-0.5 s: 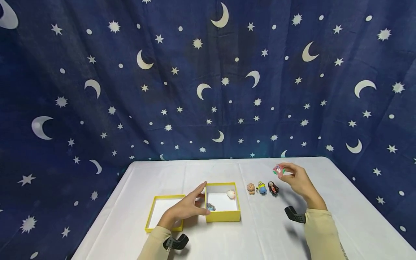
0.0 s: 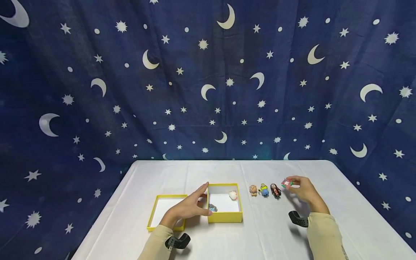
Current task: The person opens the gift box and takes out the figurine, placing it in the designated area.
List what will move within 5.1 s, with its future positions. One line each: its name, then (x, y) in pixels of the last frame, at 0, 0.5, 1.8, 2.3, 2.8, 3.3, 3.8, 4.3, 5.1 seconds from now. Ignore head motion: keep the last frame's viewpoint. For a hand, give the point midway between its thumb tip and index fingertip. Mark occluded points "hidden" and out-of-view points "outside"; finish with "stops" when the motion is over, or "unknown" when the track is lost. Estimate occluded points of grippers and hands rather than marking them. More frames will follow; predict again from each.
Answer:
right hand: (290, 185) (290, 191) (291, 190) (293, 185) (282, 176) (266, 176) (244, 179) (221, 194) (216, 211)

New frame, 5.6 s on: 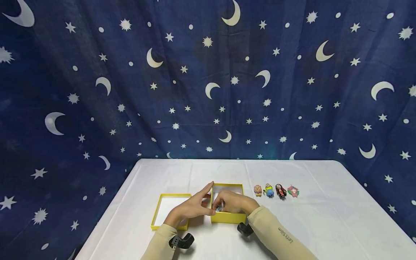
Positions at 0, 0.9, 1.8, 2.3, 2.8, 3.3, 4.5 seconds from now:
small light blue figurine: (219, 209) (222, 198) (245, 191) (251, 189) (255, 186) (257, 187) (262, 195)
right hand: (219, 214) (223, 200) (245, 193) (252, 190) (255, 186) (257, 188) (261, 199)

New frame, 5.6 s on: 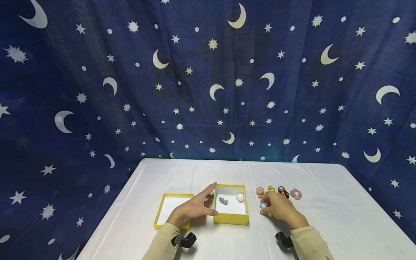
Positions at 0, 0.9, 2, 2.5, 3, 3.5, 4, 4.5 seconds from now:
right hand: (264, 210) (262, 203) (252, 195) (239, 196) (225, 199) (223, 201) (225, 204) (220, 206)

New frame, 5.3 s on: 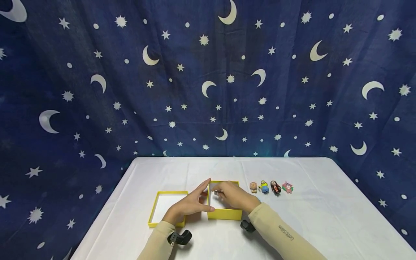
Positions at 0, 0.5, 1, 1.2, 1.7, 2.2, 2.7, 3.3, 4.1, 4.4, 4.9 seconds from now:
small gray figurine: (218, 193) (225, 188) (236, 190) (241, 190) (255, 185) (265, 188) (268, 197) (266, 204) stops
right hand: (216, 195) (223, 189) (234, 192) (239, 190) (254, 186) (264, 192) (268, 202) (269, 209) (267, 208) (267, 208) (268, 202)

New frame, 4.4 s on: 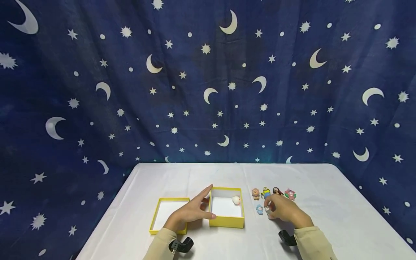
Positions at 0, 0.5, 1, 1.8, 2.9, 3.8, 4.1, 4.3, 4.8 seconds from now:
right hand: (269, 214) (270, 208) (271, 200) (265, 192) (239, 200) (231, 201) (229, 201) (230, 202) (234, 204)

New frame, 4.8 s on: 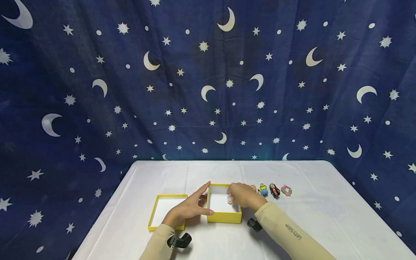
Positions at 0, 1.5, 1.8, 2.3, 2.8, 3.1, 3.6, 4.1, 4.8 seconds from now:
round white figurine: (230, 199) (229, 202) (230, 198) (232, 191) (236, 188) (239, 188) (252, 188) (262, 186) (272, 194)
right hand: (231, 200) (231, 203) (231, 200) (231, 193) (236, 188) (239, 187) (252, 188) (262, 186) (273, 196)

